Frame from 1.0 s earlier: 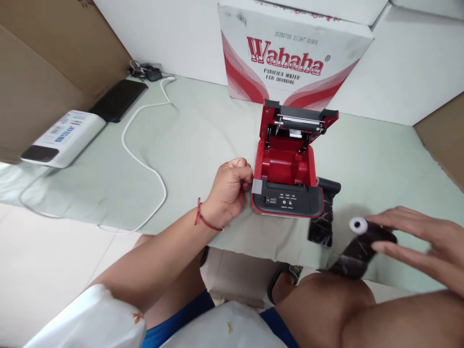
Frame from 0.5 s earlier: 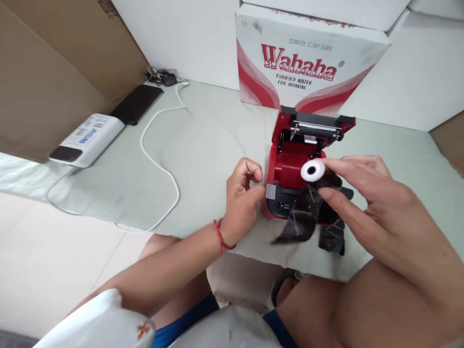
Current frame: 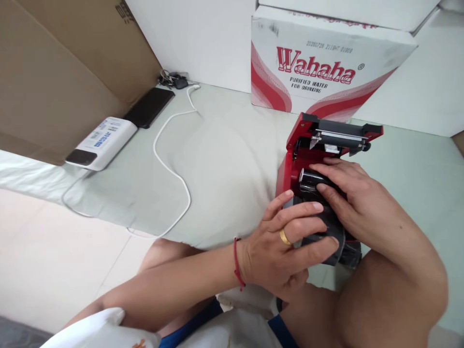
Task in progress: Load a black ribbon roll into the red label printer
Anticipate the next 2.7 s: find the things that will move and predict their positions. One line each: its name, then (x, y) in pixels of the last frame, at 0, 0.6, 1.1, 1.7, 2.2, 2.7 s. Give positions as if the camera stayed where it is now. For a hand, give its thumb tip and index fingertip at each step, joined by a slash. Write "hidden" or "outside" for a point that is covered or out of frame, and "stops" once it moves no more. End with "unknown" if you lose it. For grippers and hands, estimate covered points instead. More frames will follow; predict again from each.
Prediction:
red and black label printer with hinged lid: (315, 174) (315, 174) (320, 185) (318, 190) stops
black ribbon roll with white core: (315, 186) (317, 204) (327, 210) (349, 212) (326, 197) (356, 214)
left hand: (307, 260)/(334, 247) (321, 249)/(338, 252) (329, 249)/(347, 250) (274, 204)/(314, 186) (279, 197)/(318, 187) (297, 209)/(297, 157)
right hand: (321, 182)/(305, 167) (396, 151)/(380, 149) (403, 163)/(368, 155) (367, 215)/(343, 190) (365, 216)/(345, 195) (360, 218)/(344, 188)

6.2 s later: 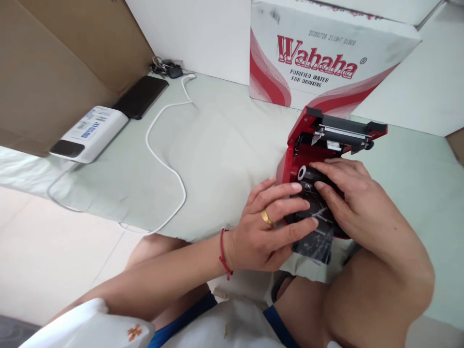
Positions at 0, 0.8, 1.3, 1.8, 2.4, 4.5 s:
red and black label printer with hinged lid: (319, 169) (318, 179) (317, 188) (317, 188) (315, 184) (319, 182)
black ribbon roll with white core: (368, 266) (368, 266) (368, 266) (368, 266) (368, 266) (377, 226)
black ribbon roll with white core: (312, 189) (320, 206) (328, 193) (327, 190) (329, 210) (355, 207)
left hand: (293, 239)/(316, 225) (311, 240)/(325, 235) (267, 200)/(308, 168) (265, 188)/(301, 175) (287, 196)/(296, 145) (287, 196)/(293, 154)

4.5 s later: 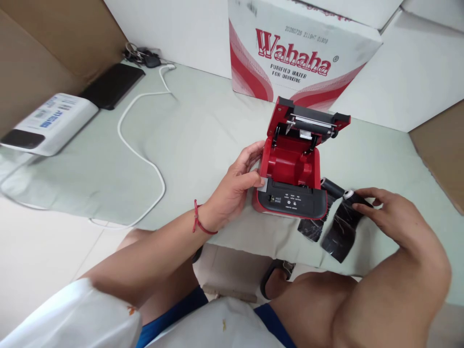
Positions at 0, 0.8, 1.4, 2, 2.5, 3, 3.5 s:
black ribbon roll with white core: (351, 213) (330, 218) (297, 179) (291, 191) (299, 197) (306, 204) (306, 204)
left hand: (265, 184)/(271, 145) (264, 184)/(269, 145) (269, 230)/(294, 192) (278, 220)/(294, 219) (278, 233)/(295, 235) (245, 198)/(280, 170) (248, 181)/(283, 149)
right hand: (356, 201)/(354, 194) (332, 213)/(322, 198) (296, 170)/(283, 151) (327, 146)/(317, 135) (356, 137)/(333, 135) (327, 188)/(308, 178) (328, 192)/(316, 176)

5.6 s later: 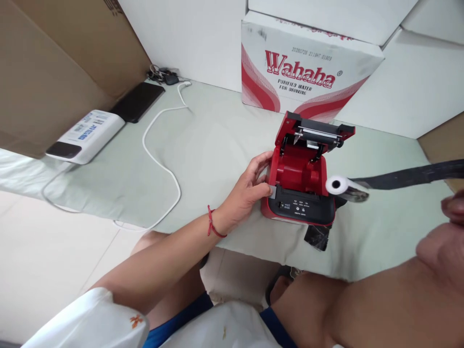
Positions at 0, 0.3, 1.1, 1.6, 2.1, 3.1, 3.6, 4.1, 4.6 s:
black ribbon roll with white core: hidden (375, 198) (342, 251) stops
black ribbon roll with white core: (319, 232) (319, 232) (331, 204) (316, 195) (298, 184) (297, 194) (309, 190) (304, 187) (304, 185)
left hand: (271, 192)/(277, 154) (271, 190)/(277, 155) (272, 190)/(277, 156) (271, 190)/(274, 161) (279, 230)/(300, 210) (295, 227)/(306, 227) (260, 191)/(290, 162) (269, 185)/(293, 176) (273, 192)/(267, 144)

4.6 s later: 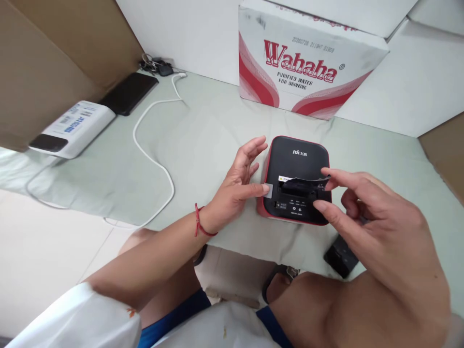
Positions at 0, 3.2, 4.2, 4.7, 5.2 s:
red and black label printer with hinged lid: (297, 181) (297, 181) (297, 181) (296, 164) (296, 171)
black ribbon roll with white core: (341, 256) (332, 196) (299, 180) (299, 186) (313, 214)
black ribbon roll with white core: (303, 185) (333, 238) (333, 238) (333, 238) hidden
left hand: (270, 190)/(265, 140) (278, 230)/(304, 222) (294, 222)/(308, 225) (300, 228)/(308, 231) (290, 232)/(308, 230)
right hand: (321, 197)/(317, 173) (328, 197)/(310, 178) (296, 175)/(288, 174) (353, 123)/(353, 105) (332, 198)/(318, 178)

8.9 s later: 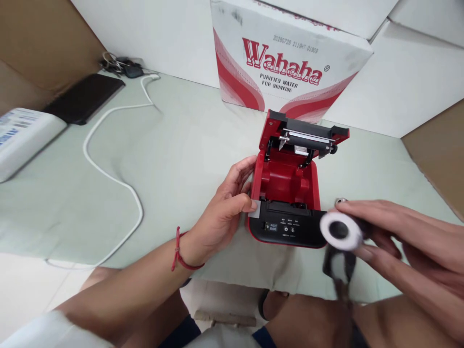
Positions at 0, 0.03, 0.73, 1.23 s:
black ribbon roll with white core: (331, 224) (331, 224) (284, 195) (284, 203)
left hand: (257, 207)/(262, 159) (258, 207)/(263, 160) (270, 251)/(288, 236) (290, 253)/(307, 250)

